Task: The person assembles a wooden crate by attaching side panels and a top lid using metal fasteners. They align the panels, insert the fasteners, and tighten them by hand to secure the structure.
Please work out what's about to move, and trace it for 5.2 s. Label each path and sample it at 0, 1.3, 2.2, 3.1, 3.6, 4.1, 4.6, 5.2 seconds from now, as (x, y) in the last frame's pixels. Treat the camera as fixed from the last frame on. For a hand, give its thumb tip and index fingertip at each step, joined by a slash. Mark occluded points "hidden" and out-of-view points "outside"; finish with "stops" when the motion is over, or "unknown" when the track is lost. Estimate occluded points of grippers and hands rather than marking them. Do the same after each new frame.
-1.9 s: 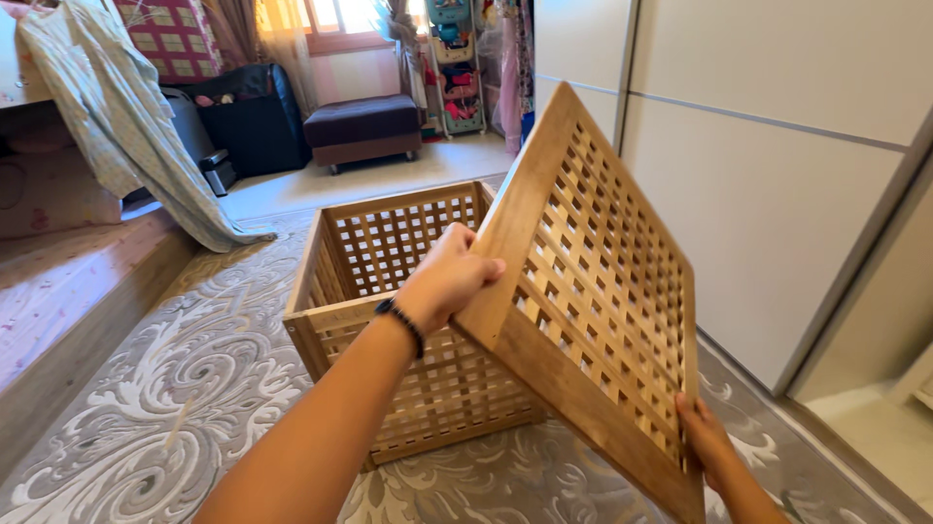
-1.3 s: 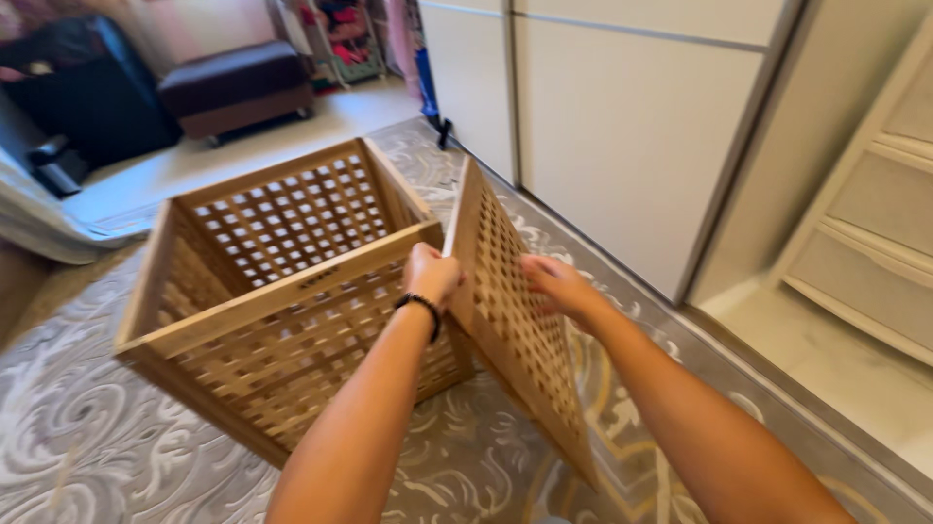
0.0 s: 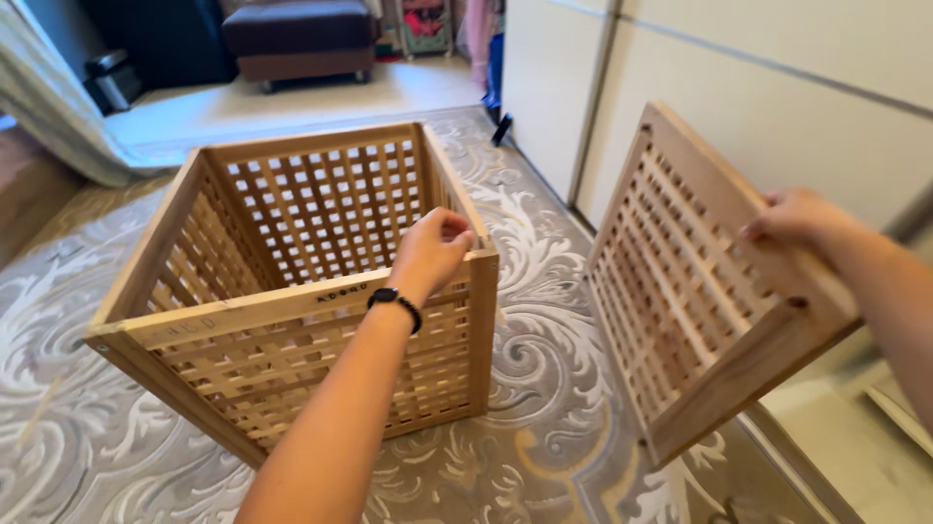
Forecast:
wooden lattice lid: (697, 284) (695, 253) stops
left hand: (468, 234)/(461, 228) (445, 230)/(436, 224) (240, 333)/(201, 327) (455, 351)/(439, 296) (435, 305)/(402, 297) (434, 307)/(391, 313) stops
right hand: (745, 232)/(748, 217) (656, 222)/(667, 197) (445, 285)/(463, 268) outside (577, 468)/(590, 474) (522, 309)/(531, 312) stops

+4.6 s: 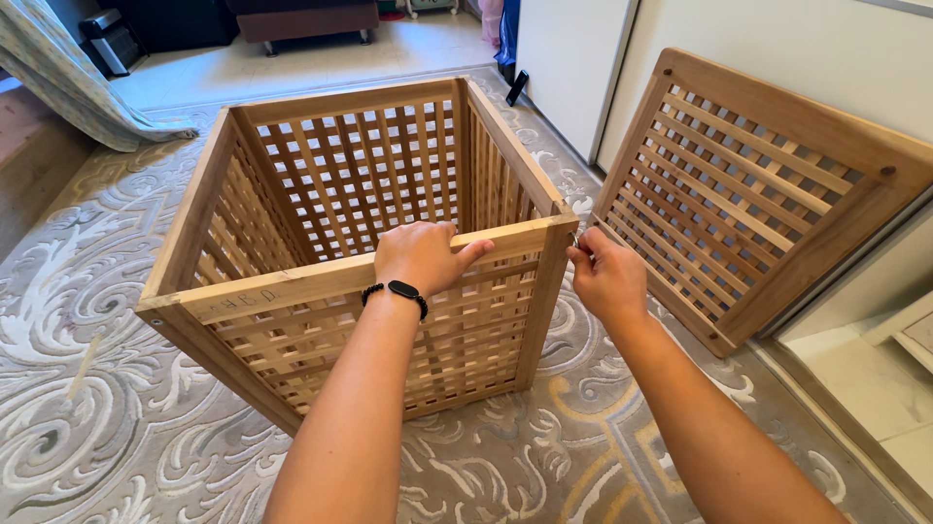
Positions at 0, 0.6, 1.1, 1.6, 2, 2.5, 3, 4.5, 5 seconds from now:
left hand: (493, 245)/(445, 253) (494, 245)/(447, 250) (493, 245)/(446, 249) (492, 245)/(446, 251) (493, 244)/(447, 252) (494, 244)/(448, 251) (494, 245)/(447, 251) (491, 245)/(459, 238) (539, 237)/(561, 202)
right hand: (570, 247)/(584, 250) (571, 246)/(583, 247) (571, 247)/(583, 249) (576, 242)/(587, 246) (561, 247)/(578, 256) (567, 246)/(576, 254) (559, 258)/(573, 253) (557, 231)/(543, 256) (583, 263)/(582, 272)

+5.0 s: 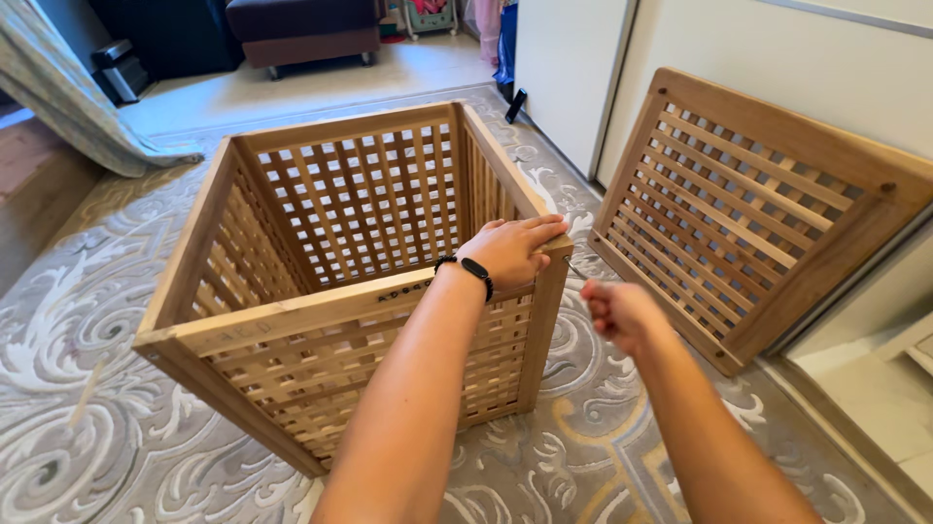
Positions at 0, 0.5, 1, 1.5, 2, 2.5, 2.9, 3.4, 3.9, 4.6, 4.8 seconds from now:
small metal hex key: (579, 274) (553, 278) (546, 258) (552, 267) (557, 275) (560, 274) (562, 275) (564, 277) (567, 278) (571, 280) (569, 267)
right hand: (588, 283)/(587, 292) (542, 294)/(548, 304) (554, 264)/(560, 278) (562, 267)/(564, 271) (540, 294)/(553, 304) (548, 295)/(552, 301) (566, 265)/(563, 268) (560, 275)/(558, 280) (550, 305)/(545, 330) (573, 306)/(570, 320) (584, 268)/(573, 271)

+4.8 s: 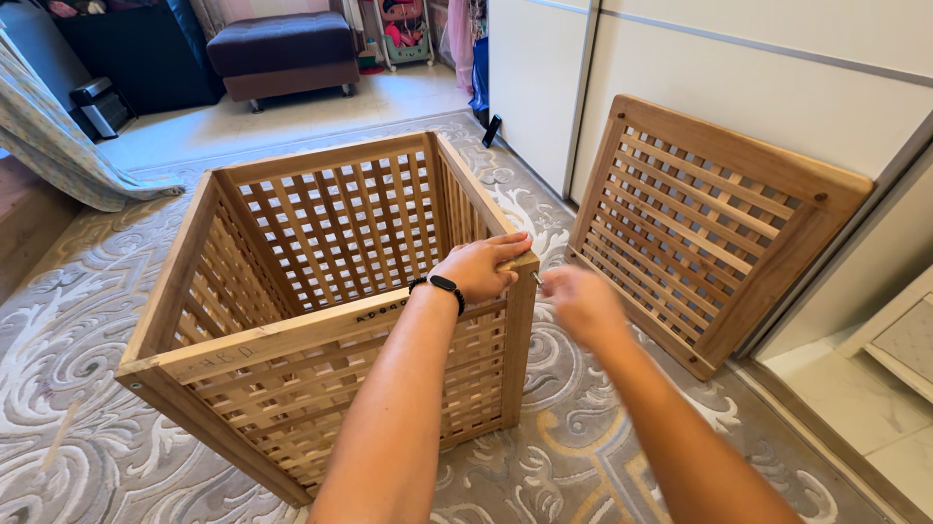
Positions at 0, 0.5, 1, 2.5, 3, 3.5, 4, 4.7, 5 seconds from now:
long metal screw: (536, 278) (536, 279) (537, 279) (541, 278) (563, 325) (603, 483) (606, 491) stops
right hand: (554, 283)/(545, 286) (570, 309)/(562, 318) (566, 303)/(564, 310) (548, 287)/(547, 275) (575, 343)/(577, 341) (605, 489)/(609, 490) (613, 485)/(609, 474) (549, 447)/(545, 444) (546, 444)/(542, 450)

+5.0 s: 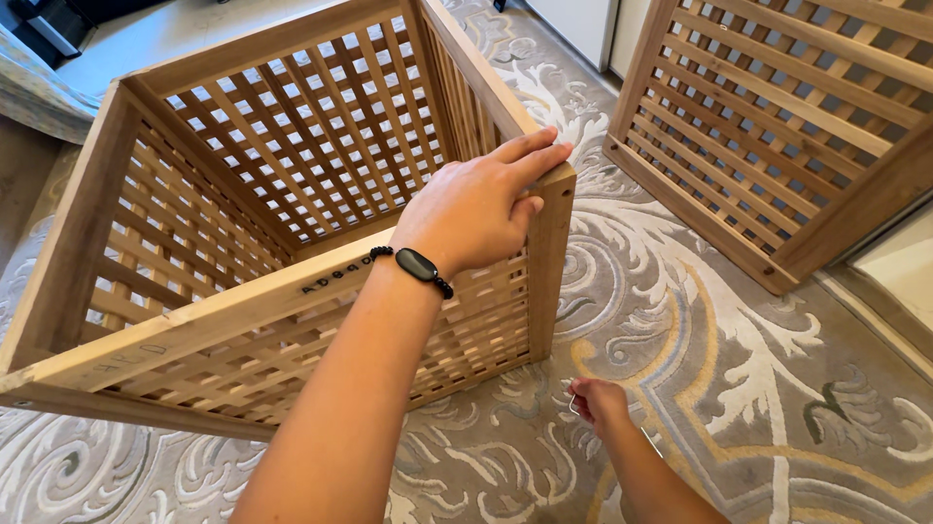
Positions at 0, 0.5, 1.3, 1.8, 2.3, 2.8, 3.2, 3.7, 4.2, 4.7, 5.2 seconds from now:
small metal hex key: hidden hidden (53, 419) (68, 400) (90, 392) (89, 386) (88, 381) (87, 374) (81, 379) (76, 385) (71, 389)
left hand: (532, 205)/(561, 151) (459, 217)/(472, 163) (105, 389)/(77, 311) (100, 386)/(69, 307) (98, 386)/(70, 308) (75, 400)/(75, 305) (89, 385)/(68, 303) (133, 375)/(52, 314) (75, 375)/(49, 360) (62, 364)/outside (15, 393)/(13, 361)
right hand: (575, 380)/(571, 385) (550, 306)/(549, 313) (53, 421)/(64, 405) (70, 395)/(85, 387) (77, 394)/(150, 372) (108, 375)/(184, 388) (101, 376)/(169, 363) (91, 371)/(142, 364) (92, 370)/(115, 321) (179, 345)/(153, 312) (178, 346)/(162, 315)

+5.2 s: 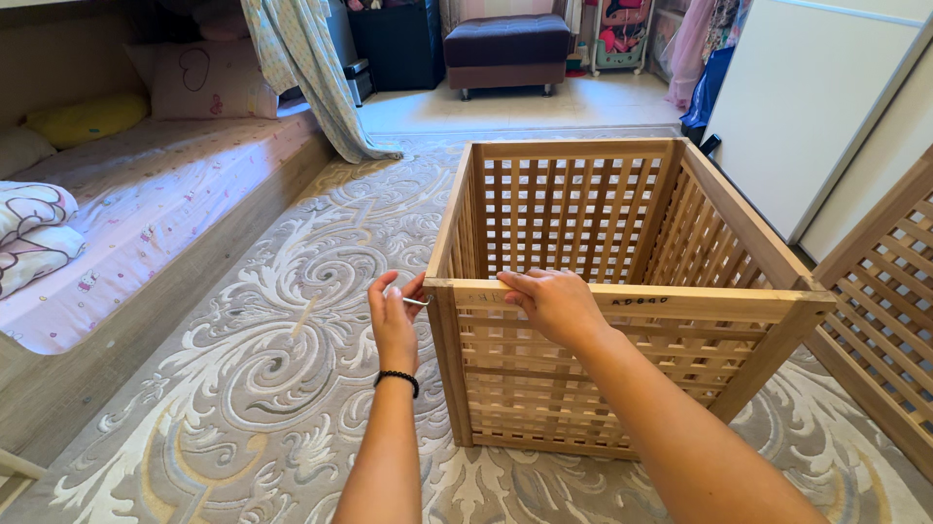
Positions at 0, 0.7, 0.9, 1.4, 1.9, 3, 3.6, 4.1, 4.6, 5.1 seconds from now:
small metal hex key: (413, 301) (432, 309) (438, 312) (435, 311) (432, 311) (412, 301) (428, 310) (433, 314) (431, 312) (426, 311)
left hand: (394, 290)/(396, 273) (433, 322)/(431, 327) (456, 330)/(451, 328) (446, 285)/(437, 292) (441, 326)/(439, 342) (397, 296)/(395, 309) (433, 323)/(428, 337) (440, 330)/(434, 344) (430, 332)/(429, 337) (416, 325)/(415, 338)

